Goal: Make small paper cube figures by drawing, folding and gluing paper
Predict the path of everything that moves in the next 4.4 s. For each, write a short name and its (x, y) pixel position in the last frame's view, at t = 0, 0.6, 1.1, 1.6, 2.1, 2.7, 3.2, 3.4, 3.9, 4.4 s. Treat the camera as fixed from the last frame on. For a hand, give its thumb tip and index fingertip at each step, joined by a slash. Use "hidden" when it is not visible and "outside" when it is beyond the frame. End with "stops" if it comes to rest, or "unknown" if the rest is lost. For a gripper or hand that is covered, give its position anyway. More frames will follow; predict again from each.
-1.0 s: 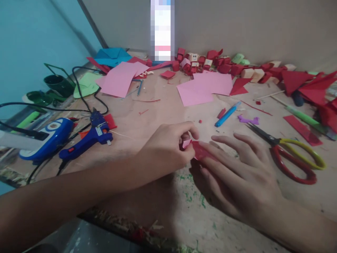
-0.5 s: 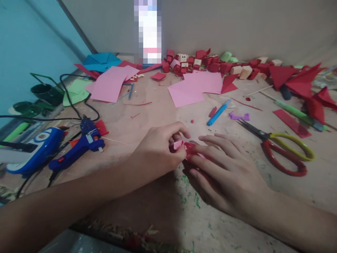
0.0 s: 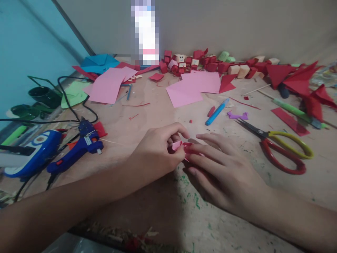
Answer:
folded pink paper piece: (186, 150) (189, 150) (189, 150) (186, 151) (187, 151) (203, 170) (210, 177) (203, 173) (214, 167) (211, 169)
left hand: (181, 148)/(189, 141) (181, 148)/(189, 141) (180, 148)/(188, 141) (181, 148)/(188, 142) (182, 147)/(189, 142) (194, 147)/(196, 147) (199, 150)/(200, 148) (196, 148)/(196, 147) (203, 167)/(207, 159) (198, 155)/(201, 150)
right hand: (193, 170)/(184, 159) (191, 169)/(182, 161) (190, 171)/(182, 159) (190, 170)/(183, 159) (191, 170)/(184, 159) (207, 142)/(196, 135) (204, 146)/(195, 150) (204, 148)/(195, 150) (207, 140)/(195, 141) (201, 147)/(188, 148)

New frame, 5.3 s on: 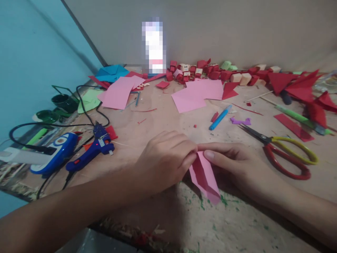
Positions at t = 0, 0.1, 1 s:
left hand: (194, 152)/(194, 154) (193, 151)/(196, 153) (188, 154)/(190, 163)

